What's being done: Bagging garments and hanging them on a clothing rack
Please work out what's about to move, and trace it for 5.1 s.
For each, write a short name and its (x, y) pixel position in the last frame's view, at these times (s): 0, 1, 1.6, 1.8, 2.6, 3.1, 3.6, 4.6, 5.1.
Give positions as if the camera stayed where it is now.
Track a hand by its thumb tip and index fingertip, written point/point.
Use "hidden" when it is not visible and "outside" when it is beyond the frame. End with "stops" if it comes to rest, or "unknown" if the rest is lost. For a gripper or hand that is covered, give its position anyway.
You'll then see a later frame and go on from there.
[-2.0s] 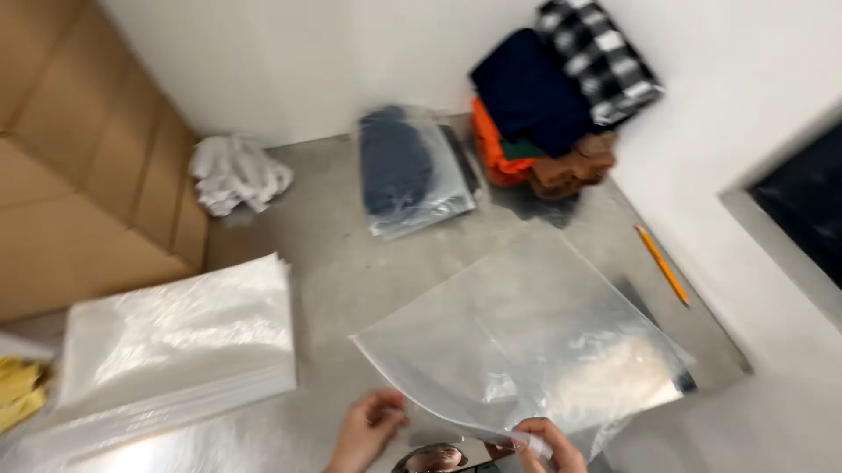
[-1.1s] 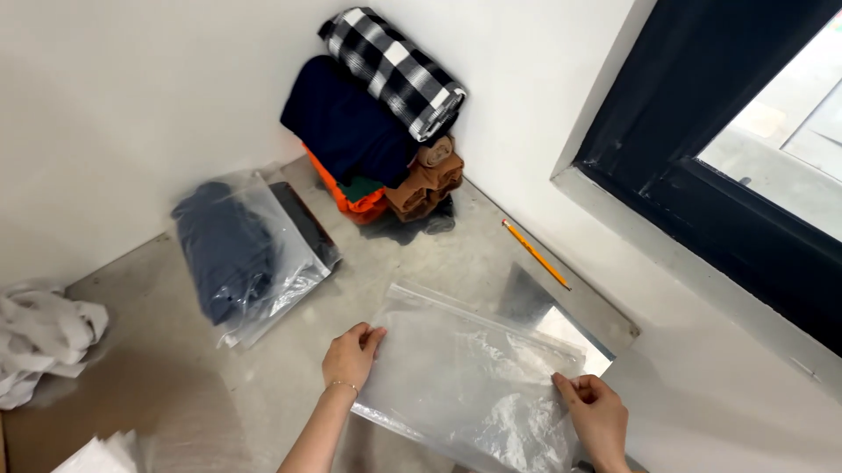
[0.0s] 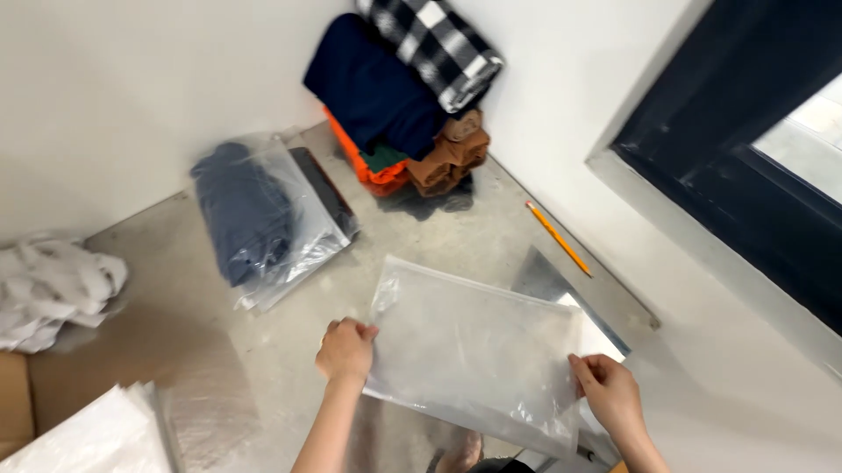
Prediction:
clear zip bag: (474, 355) (391, 365) (412, 360) (413, 353) outside outside outside outside outside
clear zip bag: (263, 221) (263, 221) (263, 221) (263, 221) (263, 221) (263, 221) (263, 221) (264, 242) (328, 365)
folded blue jeans: (243, 213) (243, 213) (243, 213) (243, 213) (243, 213) (243, 213) (243, 213) (249, 241) (321, 369)
left hand: (370, 327)/(364, 334) (410, 404)/(387, 368) (317, 413)/(291, 424) (312, 408)/(313, 411) outside outside outside (301, 384)/(284, 370) (382, 371)/(369, 370)
right hand: (574, 357)/(575, 381) (403, 397)/(391, 361) (480, 315)/(495, 319) (477, 319)/(504, 324) (166, 456)/(199, 446) outside (185, 465)/(153, 428) (329, 273)/(349, 283) (408, 385)/(399, 389)

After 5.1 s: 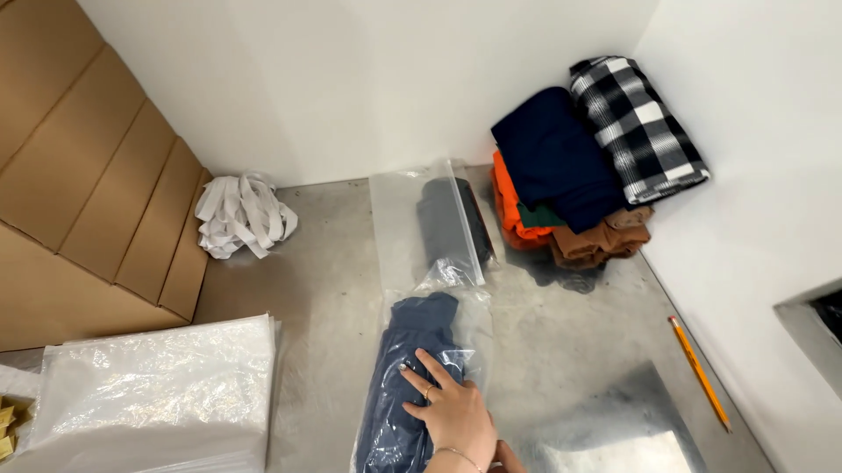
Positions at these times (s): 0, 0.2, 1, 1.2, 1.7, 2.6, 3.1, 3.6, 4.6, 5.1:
clear zip bag: (424, 381) (415, 387) outside outside outside (551, 439) outside outside outside outside
folded blue jeans: (414, 381) (412, 373) outside outside outside (624, 406) stops
left hand: (471, 414)/(457, 406) (446, 393)/(450, 396) outside/(416, 433) outside outside outside outside outside outside outside/(406, 461)
right hand: (483, 440)/(471, 439) (507, 439)/(481, 433) outside/(475, 462) outside (521, 455)/outside (601, 422)/(590, 407) outside (440, 356)/(439, 358) (433, 458)/(458, 453) (498, 464)/outside

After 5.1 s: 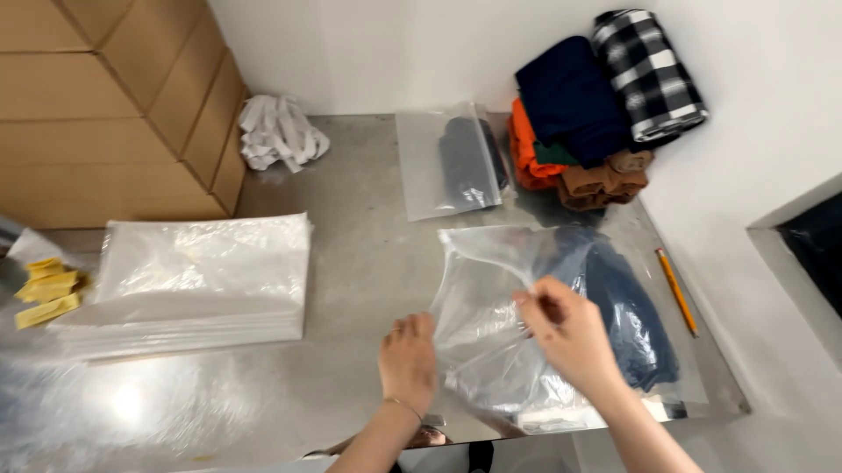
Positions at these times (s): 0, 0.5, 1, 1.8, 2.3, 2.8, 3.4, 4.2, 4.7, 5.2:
clear zip bag: (553, 326) (518, 328) (503, 332) (456, 335) (560, 327) (576, 281) (576, 281) (576, 281) (576, 281) (542, 294)
folded blue jeans: (616, 309) (616, 309) (602, 311) (468, 326) (356, 390) (425, 291) (581, 173) (641, 83) (636, 82) (642, 75)
left hand: (408, 358)/(426, 334) (580, 308)/(567, 312) (631, 296)/(557, 305) (465, 318)/(438, 315) (346, 390)/(345, 377) (392, 294)/(400, 280) (605, 177)/(566, 166) (646, 75)/(597, 78) unknown
right hand: (517, 300)/(528, 322) (546, 313)/(532, 305) (635, 301)/(637, 297) (578, 284)/(581, 290) (661, 289)/(678, 294) (477, 304)/(471, 273) (614, 202)/(631, 181) (659, 75)/(663, 59) (650, 91)/(662, 67) (581, 218)/(591, 193)

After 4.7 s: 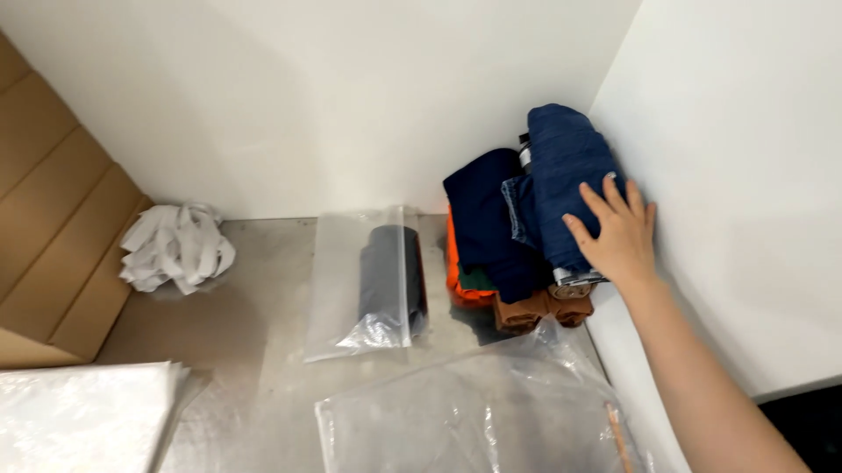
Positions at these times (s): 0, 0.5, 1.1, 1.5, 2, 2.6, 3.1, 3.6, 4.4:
clear zip bag: (474, 420) (426, 454) outside outside (393, 439) (398, 472) outside (367, 412) (362, 457)
right hand: (568, 218)/(580, 190) (488, 374)/(499, 343) outside outside/(497, 440) (467, 387)/(474, 353) outside (371, 423)/(364, 408) (281, 364)/(283, 364) (302, 344)/(304, 347)

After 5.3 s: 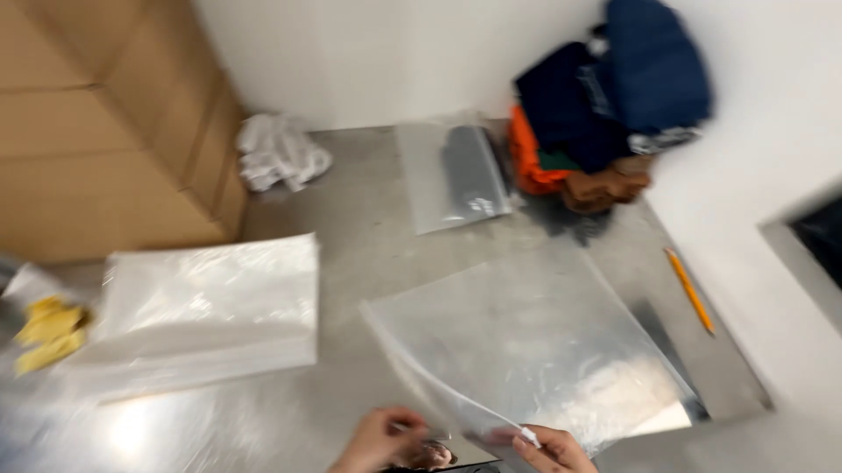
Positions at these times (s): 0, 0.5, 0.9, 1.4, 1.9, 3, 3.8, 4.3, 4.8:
clear zip bag: (533, 355) (592, 367) (584, 361) (579, 358) (522, 329) (507, 322) (319, 302) (208, 308) (182, 302)
left hand: (428, 431)/(423, 421) (481, 304)/(470, 312) (503, 289)/(495, 299) (485, 300)/(472, 296) (414, 321)/(409, 322) (427, 354)/(400, 331) (220, 314)/(193, 315) (130, 332)/(128, 325) (227, 313)/(207, 272)
right hand: (511, 440)/(488, 436) (693, 433)/(671, 423) (675, 395)/(671, 414) (665, 387)/(675, 411) (587, 306)/(601, 320) (577, 347)/(605, 326) (425, 285)/(443, 295) (299, 293)/(314, 301) (216, 314)/(210, 285)

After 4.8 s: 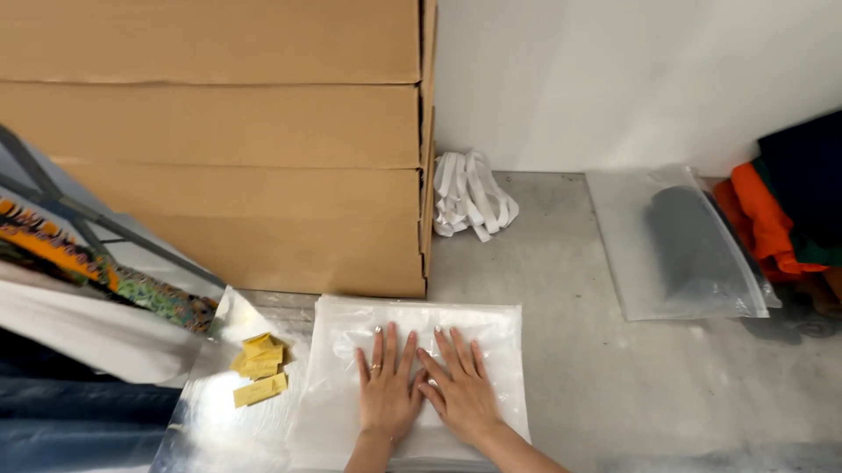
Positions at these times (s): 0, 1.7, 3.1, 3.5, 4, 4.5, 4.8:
clear zip bag: (414, 378) (386, 339) stops
clear zip bag: (675, 243) (716, 387) (708, 408) (705, 425) (729, 441) (748, 411) (696, 378)
folded dark gray garment: (697, 247) (734, 306) (740, 309) (740, 309) (740, 309) (740, 309) (736, 294)
left hand: (422, 375)/(414, 330) (609, 421)/(582, 415) outside outside outside outside (648, 338)/(638, 317)
right hand: (423, 382)/(419, 347) outside outside outside outside (721, 334)/(709, 332) (708, 286)/(695, 310)

